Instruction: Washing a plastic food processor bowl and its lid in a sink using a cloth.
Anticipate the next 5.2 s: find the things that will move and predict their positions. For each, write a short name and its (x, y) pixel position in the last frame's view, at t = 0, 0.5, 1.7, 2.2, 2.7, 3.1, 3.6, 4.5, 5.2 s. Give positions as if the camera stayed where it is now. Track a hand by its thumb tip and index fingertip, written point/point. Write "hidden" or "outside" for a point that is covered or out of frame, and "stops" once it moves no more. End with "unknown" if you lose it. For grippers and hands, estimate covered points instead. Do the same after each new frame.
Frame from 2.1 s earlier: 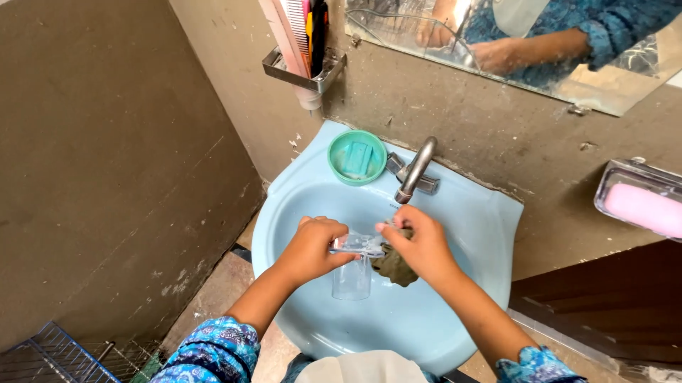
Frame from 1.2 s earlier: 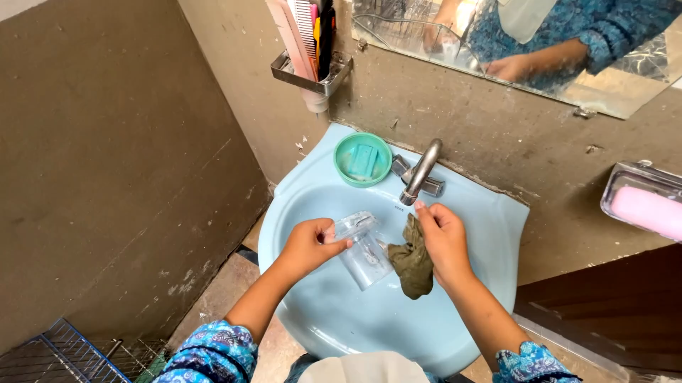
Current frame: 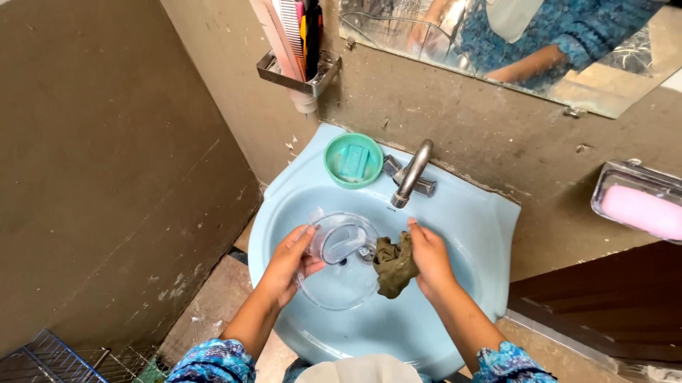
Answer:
clear plastic food processor lid: (341, 260) (353, 272) (356, 281) (356, 279) (350, 261) (351, 283) (355, 259) (356, 274) (343, 271)
olive green cloth: (394, 265) (406, 275) (387, 264) (357, 241) (375, 263) (360, 244) (382, 267) (388, 265) (354, 256)
left hand: (310, 230)/(322, 228) (324, 245)/(335, 245) (358, 258)/(352, 264) (348, 248)/(343, 259) (341, 244)/(336, 251) (353, 253)/(354, 247) (348, 242)/(344, 245) (354, 254)/(357, 245) (335, 251)/(338, 243)
right hand: (413, 221)/(404, 235) (378, 236)/(375, 235) (393, 211)/(398, 234) (366, 253)/(353, 232) (375, 241)/(369, 214) (363, 254)/(343, 223) (386, 242)/(382, 220) (379, 238)/(363, 220) (357, 238)/(344, 213)

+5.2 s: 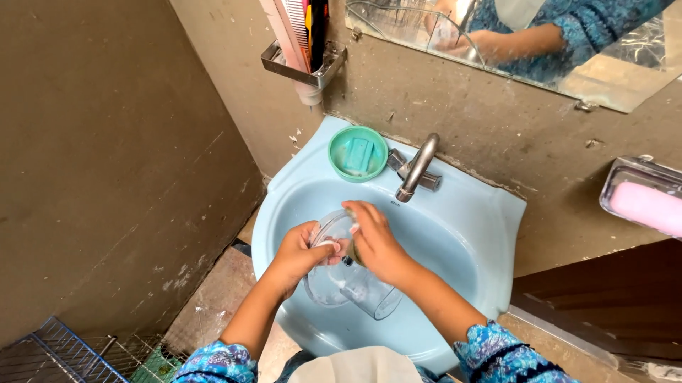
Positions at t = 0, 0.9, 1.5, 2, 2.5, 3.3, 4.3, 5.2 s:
clear plastic food processor lid: (343, 265) (336, 272) (346, 256) (341, 278) (340, 282) (336, 263) (335, 264) (342, 270)
olive green cloth: (355, 250) (341, 249) (378, 252) (350, 255) (355, 261) (377, 249) (359, 249) (351, 258)
left hand: (336, 246)/(339, 237) (337, 248)/(334, 241) (334, 248)/(331, 241) (339, 254)/(332, 251) (339, 262)/(334, 256) (317, 253)/(311, 247) (322, 247)/(325, 239) (343, 262)/(335, 249)
right hand: (358, 232)/(345, 207) (345, 241)/(325, 212) (373, 226)/(361, 211) (344, 245)/(327, 225) (348, 256)/(323, 227) (372, 231)/(376, 226) (360, 240)/(360, 227) (353, 239)/(348, 229)

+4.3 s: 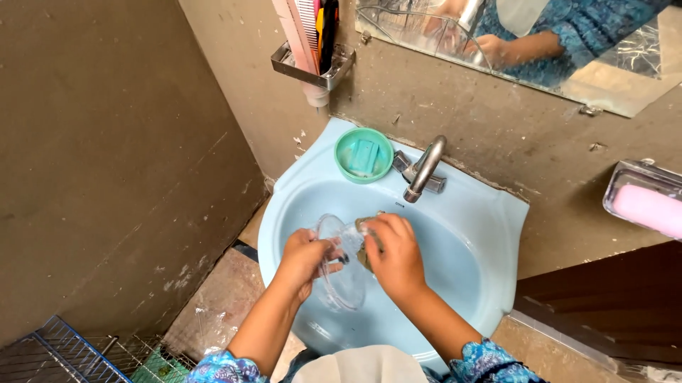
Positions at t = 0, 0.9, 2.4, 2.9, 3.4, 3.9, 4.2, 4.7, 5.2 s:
clear plastic food processor lid: (342, 262) (350, 267) (343, 251) (352, 242) (343, 238) (358, 243) (371, 241) (355, 241) (348, 235)
olive green cloth: (368, 247) (360, 256) hidden (375, 265) (382, 263) (389, 261) (413, 256) (375, 270) (358, 261)
left hand: (330, 245)/(332, 238) (351, 259)/(343, 247) (345, 260)/(336, 258) (345, 263)/(338, 258) (343, 253)/(334, 253) (348, 260)/(335, 257) (355, 258)/(336, 257) (354, 254)/(338, 254) (352, 249)/(339, 244)
right hand: (369, 238)/(369, 225) (361, 237)/(357, 227) (364, 256)/(366, 234) (363, 262)/(374, 244) (357, 241)/(359, 223) (365, 256)/(366, 250) (385, 241)/(370, 247) (359, 270)/(370, 237) (351, 265)/(360, 233)

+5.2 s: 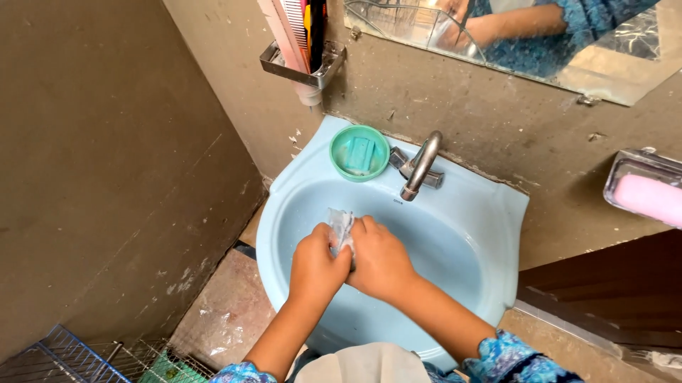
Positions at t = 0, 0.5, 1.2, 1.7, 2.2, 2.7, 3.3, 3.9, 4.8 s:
clear plastic food processor lid: (342, 234) (352, 236) (352, 233) (361, 236) (362, 239) (335, 249) (330, 250) (329, 247) (331, 215)
olive green cloth: (353, 261) (377, 280) (368, 267) (396, 248) (394, 252) (410, 238) (372, 263) (366, 266) (377, 255)
left hand: (346, 249)/(333, 244) (361, 248)/(337, 255) (355, 257)/(343, 245) (359, 257)/(343, 248) (359, 252)/(342, 244) (319, 229)/(310, 239) (324, 228)/(316, 236) (327, 224)/(316, 230) (327, 227)/(307, 229)
right hand: (347, 264)/(354, 232) (353, 278)/(346, 256) (351, 265)/(357, 229) (376, 236)/(371, 227) (401, 226)/(391, 223) (426, 212)/(405, 210) (366, 271)/(353, 246) (361, 274)/(349, 254) (369, 223)/(361, 229)

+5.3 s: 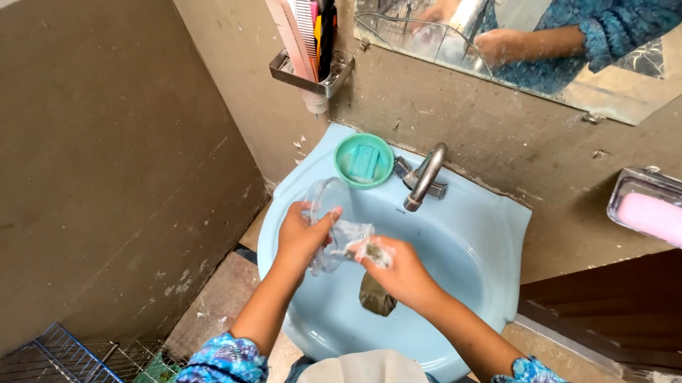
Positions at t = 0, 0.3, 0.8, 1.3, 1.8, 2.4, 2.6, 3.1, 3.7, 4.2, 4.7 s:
clear plastic food processor lid: (332, 227) (328, 242) (325, 245) (325, 243) (323, 241) (326, 245) (323, 240) (335, 219) (329, 226) (333, 231) (338, 239)
olive green cloth: (375, 280) (374, 271) (376, 257) (353, 257) (343, 264) (344, 262) (339, 262) (345, 254) (342, 258) (346, 259) (347, 272)
left hand: (338, 212)/(318, 209) (319, 219)/(313, 228) (314, 223)/(311, 232) (309, 220)/(309, 231) (312, 216)/(304, 232) (323, 216)/(306, 229) (318, 207)/(300, 226) (332, 197)/(302, 220) (322, 198)/(299, 224) (324, 203)/(302, 226) (344, 215)/(323, 230)
right hand: (360, 259)/(355, 252) (354, 255)/(367, 236) (366, 251)/(370, 233) (359, 256)/(366, 248) (349, 285)/(336, 268) (345, 275)/(339, 254) (342, 279)/(339, 258) (341, 281)/(330, 240) (352, 283)/(351, 267) (344, 274)/(346, 259) (346, 295)/(333, 274)

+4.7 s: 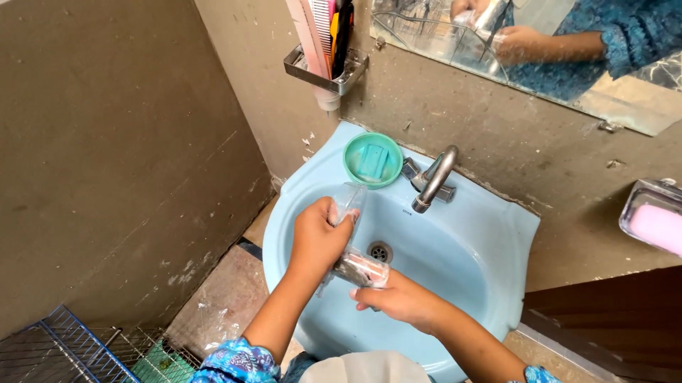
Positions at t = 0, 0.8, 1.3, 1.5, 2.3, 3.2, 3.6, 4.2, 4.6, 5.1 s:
olive green cloth: (355, 270) (359, 255) (364, 261) (362, 256) (373, 270) (367, 265) (372, 262) (392, 269) (391, 284) (390, 279)
left hand: (355, 214)/(333, 227) (339, 185)/(308, 215) (331, 188)/(305, 218) (333, 186)/(308, 215) (335, 191)/(309, 220) (339, 198)/(308, 226) (334, 198)/(304, 226) (326, 202)/(298, 229) (330, 206)/(301, 232) (335, 209)/(307, 235)
right hand: (353, 293)/(341, 272) (357, 274)/(357, 257) (377, 295)/(374, 279) (382, 294)/(378, 272) (383, 296)/(391, 267) (387, 268)/(373, 256) (392, 274)/(379, 256) (403, 271)/(392, 258) (384, 286)/(385, 270) (392, 270)/(387, 266)

